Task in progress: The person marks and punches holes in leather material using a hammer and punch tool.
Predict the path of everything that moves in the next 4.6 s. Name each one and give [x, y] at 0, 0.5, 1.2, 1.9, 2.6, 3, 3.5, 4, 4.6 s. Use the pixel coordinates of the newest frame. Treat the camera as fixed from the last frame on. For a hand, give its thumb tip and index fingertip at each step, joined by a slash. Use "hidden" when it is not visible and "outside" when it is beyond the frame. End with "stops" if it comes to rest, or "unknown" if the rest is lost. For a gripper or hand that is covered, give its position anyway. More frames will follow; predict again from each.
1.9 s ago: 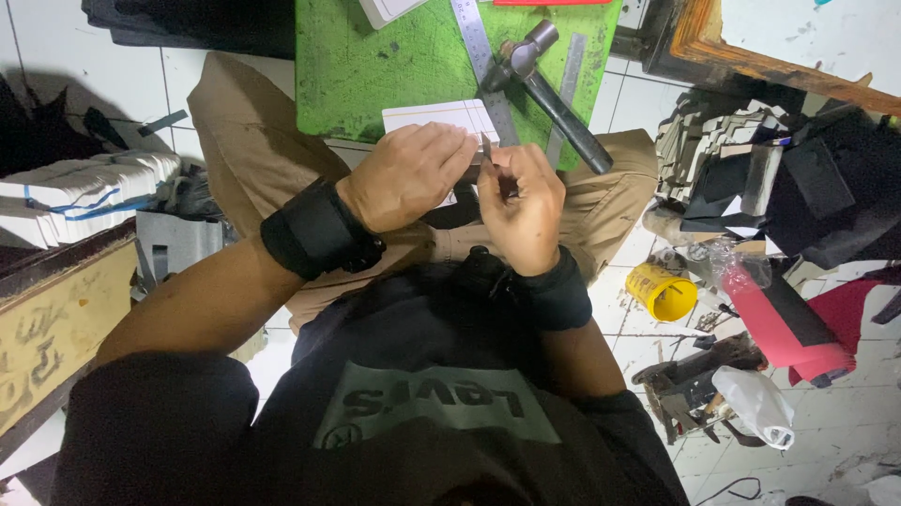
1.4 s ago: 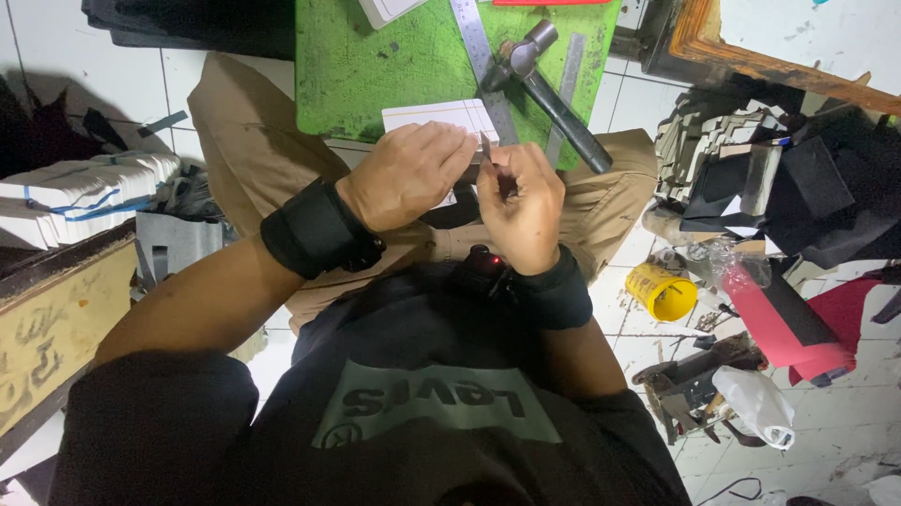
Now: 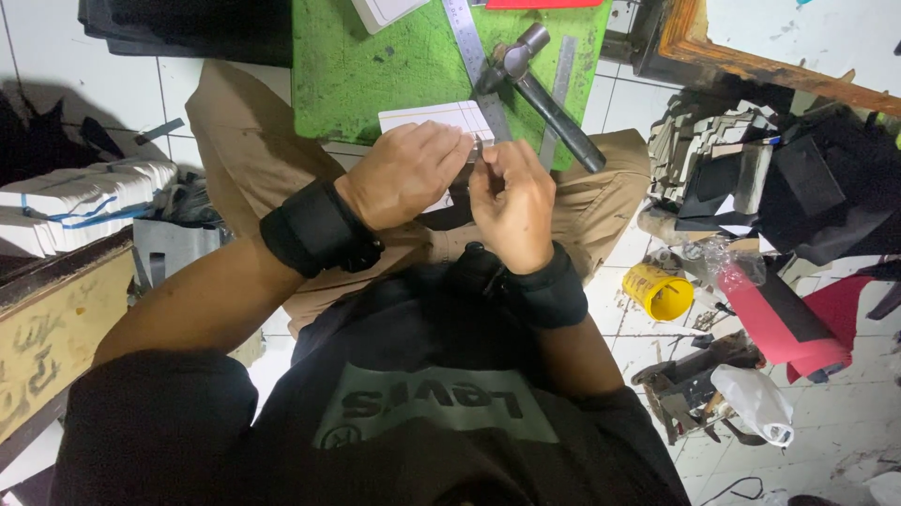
rubber-banded stack of white cards: [438, 124] [439, 125] [478, 131] [535, 116] outside outside [898, 39] outside outside
thin metal cutter blade: [479, 148] [480, 147] [508, 127] hidden hidden hidden hidden hidden hidden
left hand: [451, 173]/[467, 138] [452, 171]/[467, 135] [467, 156]/[481, 116] [533, 123]/[525, 88] [637, 146]/[653, 102] [630, 139]/[643, 96] [626, 139]/[637, 97] [605, 139]/[619, 97] [575, 132]/[582, 93]
right hand: [481, 167]/[489, 159] [488, 169]/[495, 161] [510, 134]/[515, 133] [563, 138]/[575, 87] outside [862, 48]/outside [853, 72]/outside outside [826, 6]/outside

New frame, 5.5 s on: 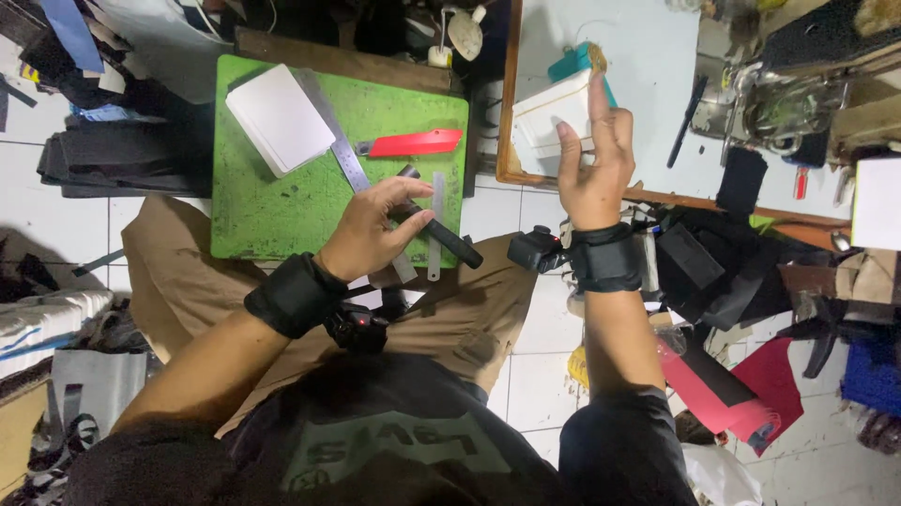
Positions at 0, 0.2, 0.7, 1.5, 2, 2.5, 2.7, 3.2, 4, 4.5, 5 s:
rubber-banded stack of white cards: [558, 115] [560, 114] [586, 122] [563, 122] [568, 120] [582, 120] [580, 112] [573, 110] [515, 152] [401, 149] [340, 226]
left hand: [429, 217]/[429, 195] [431, 216]/[430, 194] [430, 217]/[429, 196] [433, 220]/[432, 199] [432, 220]/[432, 198] [431, 221]/[430, 199] [430, 219]/[429, 198] [430, 221]/[429, 200] [439, 215]/[428, 172] [379, 184]/[360, 169] [316, 243]/[324, 224]
right hand: [567, 122]/[602, 74] [568, 122]/[602, 75] [588, 143]/[619, 133] [575, 144]/[603, 112] [569, 145]/[606, 113] [604, 121]/[639, 80] [596, 115]/[624, 75] [591, 115]/[620, 70] [542, 153]/[572, 112] [436, 172]/[442, 143] [380, 234]/[384, 222]

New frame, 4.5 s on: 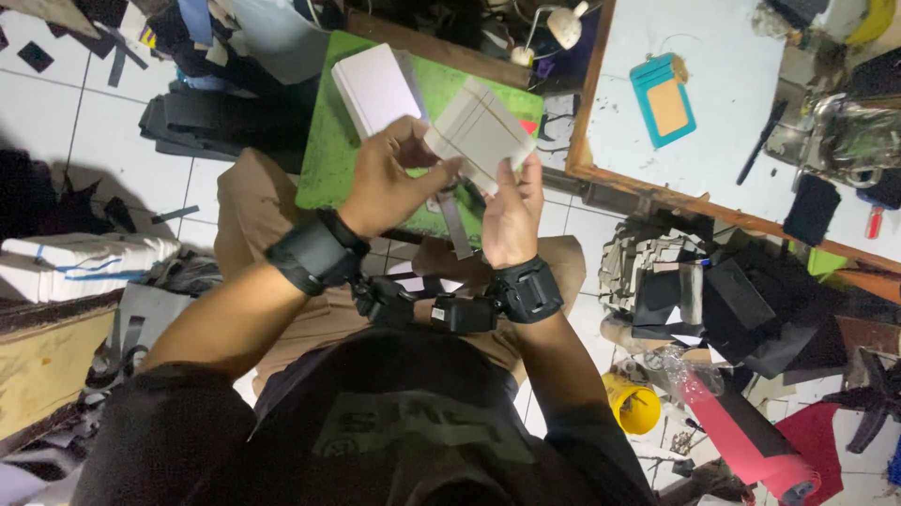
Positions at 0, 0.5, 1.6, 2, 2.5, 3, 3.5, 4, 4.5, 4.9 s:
rubber-banded stack of white cards: [480, 135] [402, 201] [392, 178] [392, 179] [385, 176] stops
thin metal cutter blade: hidden [438, 210] [429, 199] [422, 197] [419, 196] [419, 197] [419, 197] [409, 191] stops
left hand: [457, 164]/[440, 147] [378, 214]/[388, 197] [394, 208]/[410, 200] [377, 213]/[408, 178] [396, 231]/[387, 139] [391, 230]/[394, 142] [393, 229]/[383, 137] [389, 228]/[381, 133] stops
right hand: [508, 163]/[517, 136] [437, 216]/[443, 205] [431, 209]/[442, 209] [430, 203]/[439, 202] [422, 206]/[434, 201] [426, 205]/[429, 196] [426, 205]/[430, 197] [401, 196]/[407, 184] stops

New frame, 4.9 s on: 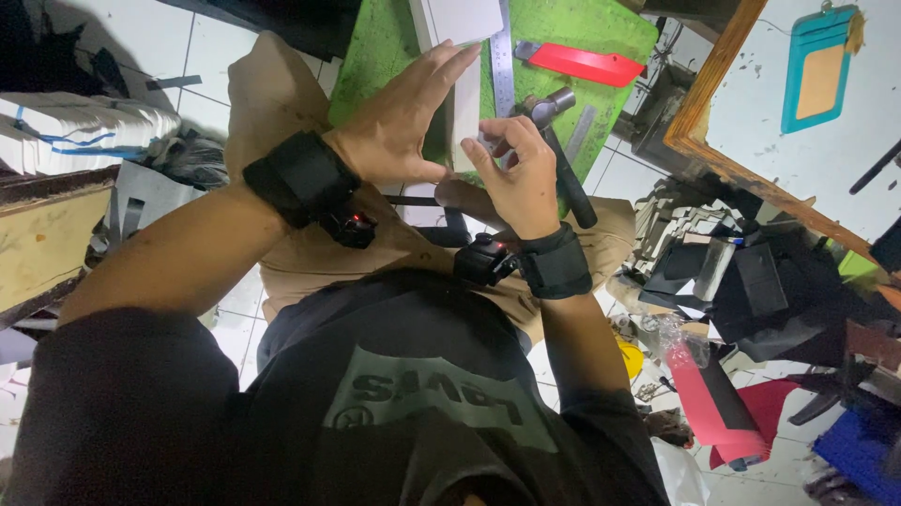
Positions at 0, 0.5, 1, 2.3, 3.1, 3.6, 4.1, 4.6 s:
thin metal cutter blade: [486, 138] [489, 140] [489, 140] [479, 155] [468, 153] stops
left hand: [443, 166]/[470, 50] [444, 173]/[474, 45] [444, 174]/[471, 50] [435, 177]/[459, 72] [427, 174]/[430, 130] stops
right hand: [468, 145]/[482, 128] [491, 142]/[494, 135] [497, 162]/[511, 147] [504, 156]/[500, 147] [486, 156]/[480, 148] stops

